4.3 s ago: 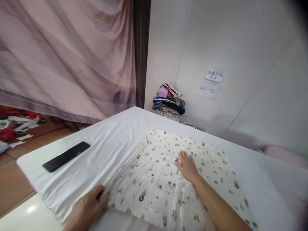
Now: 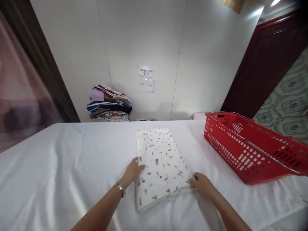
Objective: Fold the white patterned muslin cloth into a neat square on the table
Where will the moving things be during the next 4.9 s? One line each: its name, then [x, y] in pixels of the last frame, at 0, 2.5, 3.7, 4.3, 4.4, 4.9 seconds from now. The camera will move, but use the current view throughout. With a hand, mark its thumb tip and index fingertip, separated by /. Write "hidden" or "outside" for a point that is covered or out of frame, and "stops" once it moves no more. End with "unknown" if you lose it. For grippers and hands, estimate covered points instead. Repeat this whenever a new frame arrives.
white patterned muslin cloth: [160, 164] [120, 106] [119, 189] [112, 187] [109, 193] [108, 193]
left hand: [143, 162]/[136, 156] [42, 115]/[44, 114] [66, 220]/[68, 213] [136, 150]/[141, 153] [129, 150]/[139, 152] [134, 159]/[136, 157]
right hand: [191, 180]/[194, 183] [160, 89]/[161, 84] [164, 160]/[164, 159] [146, 166]/[145, 161] [138, 178]/[137, 171] [137, 162]/[137, 160]

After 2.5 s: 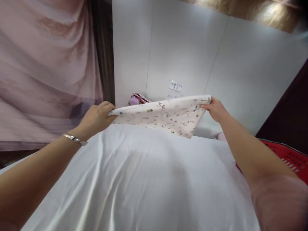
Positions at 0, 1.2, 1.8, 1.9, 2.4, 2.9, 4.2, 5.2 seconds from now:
white patterned muslin cloth: [164, 114] [147, 191] [143, 187] [141, 191] [138, 191] [144, 189] [153, 190] [153, 189]
left hand: [117, 114]/[116, 112] [110, 202]/[110, 196] [167, 157]/[169, 161] [161, 155]/[168, 160] [163, 165]/[164, 164] [172, 155]/[173, 156] [184, 154]/[183, 151] [174, 151]/[173, 149]
right hand: [200, 104]/[201, 99] [190, 176]/[189, 175] [173, 176]/[173, 171] [166, 186]/[165, 179] [164, 169]/[164, 167] [178, 160]/[176, 161] [184, 159]/[183, 160] [184, 155]/[184, 158]

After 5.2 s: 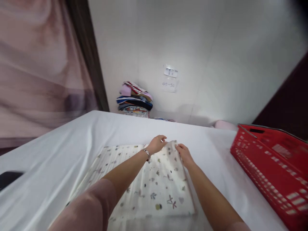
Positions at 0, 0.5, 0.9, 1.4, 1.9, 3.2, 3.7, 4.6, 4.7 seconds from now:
white patterned muslin cloth: [142, 180] [143, 182] [136, 181] [145, 162] [142, 161] [146, 159] [142, 162] stops
left hand: [165, 142]/[165, 139] [107, 149]/[103, 154] [110, 145]/[105, 146] [121, 134]/[116, 136] [119, 146]/[112, 140] unknown
right hand: [175, 145]/[175, 148] [174, 148]/[174, 151] [176, 146]/[177, 149] [175, 138]/[176, 139] [172, 141]/[175, 136] [188, 180]/[189, 178] [175, 171]/[174, 165] [145, 161]/[148, 154] [145, 162]/[148, 154]

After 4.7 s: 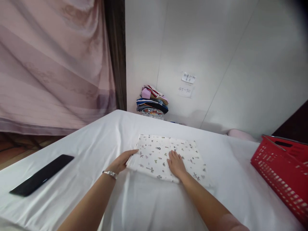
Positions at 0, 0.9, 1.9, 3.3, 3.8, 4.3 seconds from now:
white patterned muslin cloth: [166, 158] [189, 159] [188, 160] [187, 162] [174, 159] [164, 157]
left hand: [140, 150]/[141, 153] [186, 162]/[185, 156] [184, 160]/[181, 153] [178, 152]/[173, 147] [173, 140]/[170, 137] [166, 156]/[164, 148]
right hand: [168, 159]/[169, 153] [202, 157]/[196, 158] [195, 147]/[197, 147] [197, 142]/[197, 144] [193, 150]/[192, 153] [185, 149]/[184, 146]

